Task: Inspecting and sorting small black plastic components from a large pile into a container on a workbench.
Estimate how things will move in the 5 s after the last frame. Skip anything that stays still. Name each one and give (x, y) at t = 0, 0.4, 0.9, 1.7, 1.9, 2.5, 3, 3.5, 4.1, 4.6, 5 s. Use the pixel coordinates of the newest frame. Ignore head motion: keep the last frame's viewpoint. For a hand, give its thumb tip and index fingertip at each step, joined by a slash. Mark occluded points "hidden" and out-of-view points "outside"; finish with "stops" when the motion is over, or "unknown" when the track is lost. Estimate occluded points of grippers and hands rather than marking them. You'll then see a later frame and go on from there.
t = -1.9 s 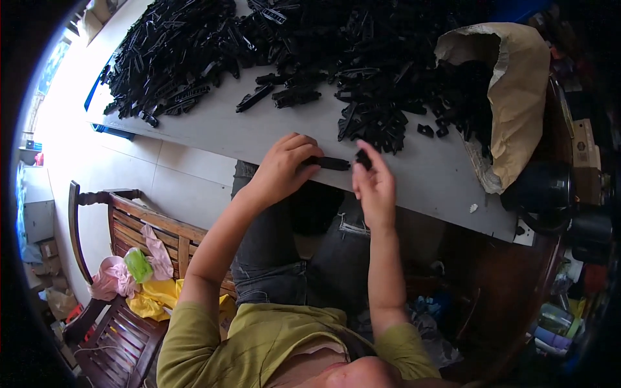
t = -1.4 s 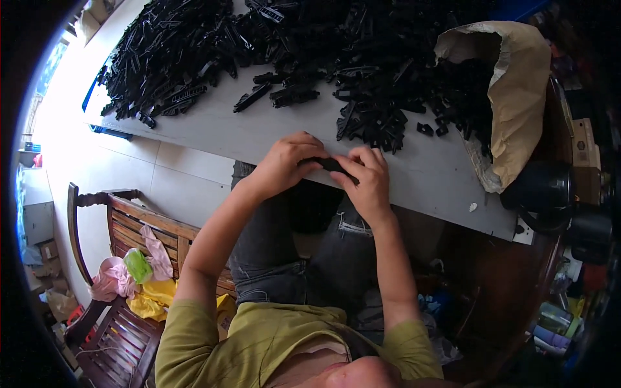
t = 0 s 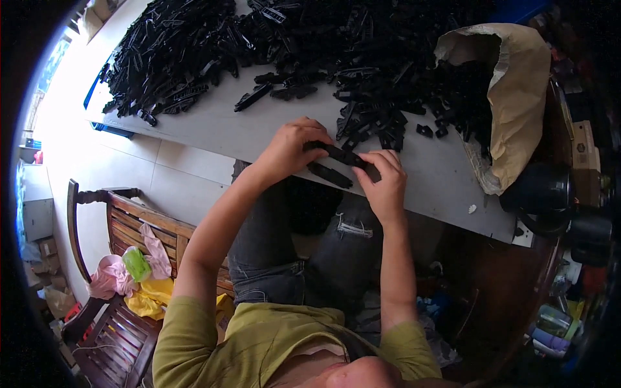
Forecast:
long black plastic piece: (332, 151) (328, 163) hidden hidden hidden hidden hidden hidden hidden hidden hidden
small black plastic clip: (370, 171) (357, 170) hidden hidden hidden hidden hidden hidden hidden hidden hidden
long black plastic piece: hidden hidden (341, 122) (307, 143) (311, 160) (314, 164) (320, 171) (320, 171) (322, 174) hidden hidden
small black plastic clip: hidden hidden hidden (361, 149) (331, 157) (338, 172) hidden hidden hidden hidden hidden
long black plastic piece: hidden hidden hidden (343, 131) (343, 131) (343, 131) (322, 127) (325, 140) (327, 163) (330, 173) (330, 173)
small black plastic clip: hidden hidden hidden hidden (364, 136) (364, 136) (358, 137) (361, 151) hidden hidden hidden
long black plastic piece: (253, 98) (253, 98) (253, 98) (253, 98) (253, 98) (253, 98) (253, 98) (253, 98) (253, 98) (256, 97) (316, 134)
small black plastic clip: hidden hidden hidden hidden hidden hidden hidden hidden (383, 141) (372, 144) (376, 157)
left hand: (323, 156)/(328, 142) (321, 164)/(327, 153) (331, 124)/(329, 111) (287, 153)/(292, 145) (299, 169)/(304, 160) (304, 170)/(310, 157) (313, 129)/(317, 111) (319, 145)/(324, 132) (318, 163)/(326, 149) (253, 109)/(250, 101) (304, 148)/(308, 131)
right hand: (355, 168)/(362, 155) (348, 165)/(351, 151) (348, 159)/(344, 143) (355, 157)/(359, 138) (333, 163)/(338, 145) (328, 175)/(329, 159) (361, 143)/(360, 129) (353, 152)/(360, 140) (373, 153)/(379, 143) (371, 146)/(375, 136) (374, 157)/(380, 145)

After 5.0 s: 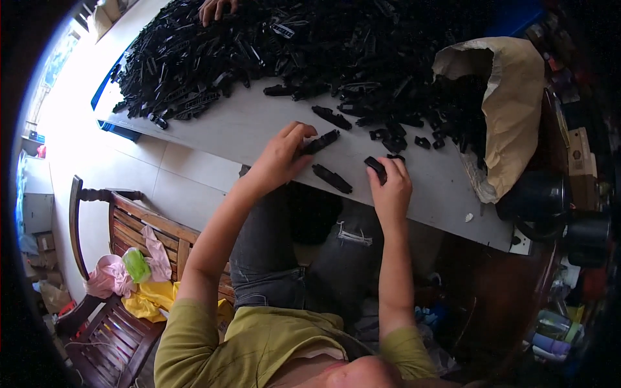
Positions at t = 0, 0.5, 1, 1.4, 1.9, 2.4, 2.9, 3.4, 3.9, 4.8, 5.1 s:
long black plastic piece: (319, 144) (332, 157) (336, 167) (336, 167) (336, 167) (336, 167) (336, 167) (336, 167) (336, 167) hidden hidden
long black plastic piece: (331, 117) (331, 117) (336, 119) (341, 143) (337, 150) (342, 161) (342, 161) hidden hidden hidden hidden
small black plastic clip: (396, 158) (396, 158) (391, 163) (383, 153) (360, 160) hidden hidden hidden hidden hidden hidden
long black plastic piece: (310, 91) (310, 91) (310, 91) (310, 91) (310, 91) (323, 97) (334, 142) (327, 141) (335, 152) (341, 155) (341, 155)
small black plastic clip: hidden hidden hidden hidden hidden hidden (355, 147) (344, 148) (363, 166) hidden hidden
long black plastic piece: (281, 90) (281, 90) (281, 90) (281, 90) (281, 90) (281, 90) (281, 90) (281, 90) (281, 90) (286, 90) (319, 119)
left hand: (308, 157)/(312, 141) (320, 162)/(325, 150) (326, 137)/(334, 121) (334, 152)/(341, 140) (333, 155)/(339, 143) (314, 118)/(315, 104) (324, 146)/(335, 133) (325, 150)/(333, 137) (326, 155)/(333, 144) (279, 97)/(281, 82) (305, 120)/(313, 107)
right hand: (374, 168)/(379, 156) (351, 169)/(355, 153) (393, 168)/(395, 154) (376, 155)/(378, 143) (350, 162)/(355, 150) (370, 150)/(365, 141) (356, 150)/(358, 136) (344, 155)/(347, 140) (358, 167)/(362, 152) (373, 152)/(383, 139) (368, 149)/(375, 138)

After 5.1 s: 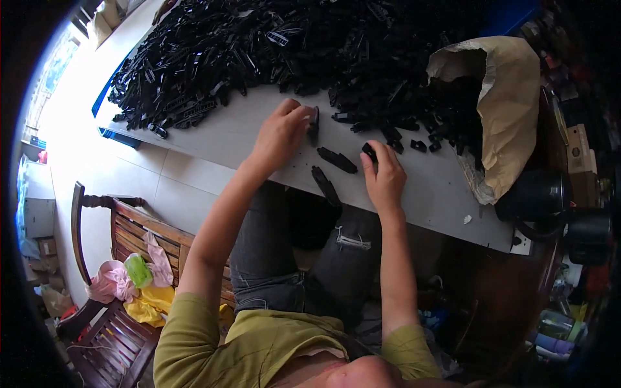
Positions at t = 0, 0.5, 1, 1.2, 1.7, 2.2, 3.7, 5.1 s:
long black plastic piece: (313, 126) (332, 150) (330, 155) (333, 158) (340, 172) stops
small black plastic clip: (370, 152) (353, 170) (364, 166) (354, 169) hidden hidden hidden hidden
long black plastic piece: hidden hidden hidden hidden hidden (351, 147) (342, 162) (332, 176)
long black plastic piece: hidden hidden hidden hidden hidden (351, 118) (351, 118) (348, 153)
left hand: (300, 127)/(308, 114) (324, 153)/(333, 141) (326, 162)/(335, 150) (328, 164)/(336, 152) (365, 134)/(367, 123) (341, 154)/(347, 139) (335, 162)/(342, 151) (342, 157)/(347, 145)
right hand: (363, 154)/(370, 143) (343, 174)/(349, 159) (355, 171)/(361, 155) (343, 169)/(349, 154) (387, 154)/(391, 143) (387, 154)/(388, 145) (395, 147)/(399, 140) (388, 152)/(396, 142)

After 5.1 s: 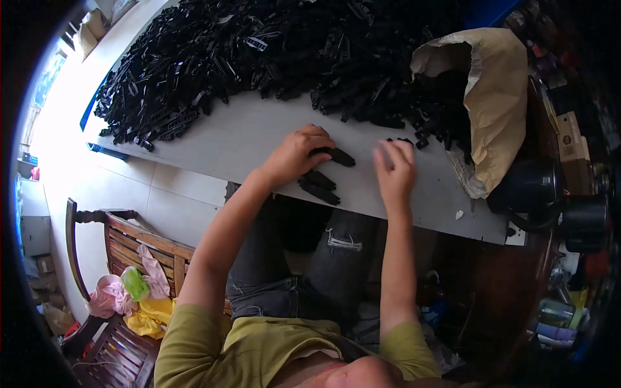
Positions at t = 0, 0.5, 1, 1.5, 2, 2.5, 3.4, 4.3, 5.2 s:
left hand: (327, 159)/(332, 147) (313, 199)/(321, 188) (341, 120)/(346, 105) (323, 151)/(332, 136) (328, 149)/(333, 133) (330, 150)/(334, 135) stops
right hand: (374, 151)/(382, 141) (382, 157)/(387, 149) (385, 155)/(392, 143) (380, 159)/(391, 154) stops

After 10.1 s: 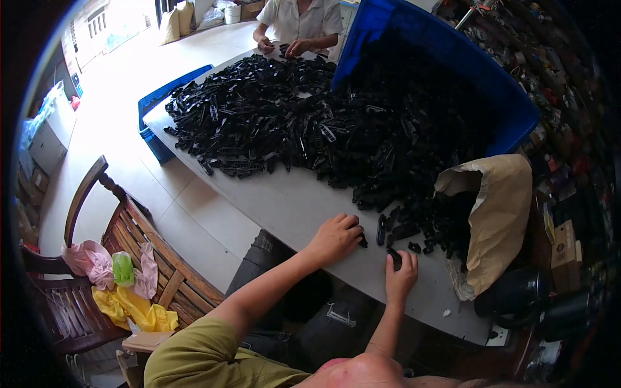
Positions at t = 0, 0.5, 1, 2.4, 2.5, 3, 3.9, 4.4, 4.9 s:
long black plastic piece: (362, 242) (362, 241) (361, 243) (335, 251) (336, 250) (330, 254) hidden hidden hidden
small black plastic clip: (395, 258) (394, 257) (395, 260) (360, 262) (359, 262) hidden hidden hidden hidden
long black plastic piece: (381, 230) (381, 230) (381, 230) (381, 230) (381, 230) (381, 230) (356, 255) (348, 260) hidden
small black plastic clip: (414, 247) (414, 247) (414, 247) (414, 247) (414, 247) (414, 247) (374, 268) hidden hidden
left hand: (358, 240)/(360, 231) (359, 239)/(360, 230) (358, 242)/(358, 232) (329, 256)/(337, 246) (329, 255)/(336, 245) (322, 257)/(331, 247) (348, 259)/(356, 251) (349, 264)/(355, 256) (367, 242)/(374, 233)
right hand: (388, 256)/(399, 252) (389, 255)/(399, 252) (389, 257)/(398, 254) (351, 265)/(358, 253) (349, 264)/(357, 251) (356, 257)/(363, 247) (366, 271)/(374, 258) (406, 260)/(411, 249) (399, 264)/(408, 257)

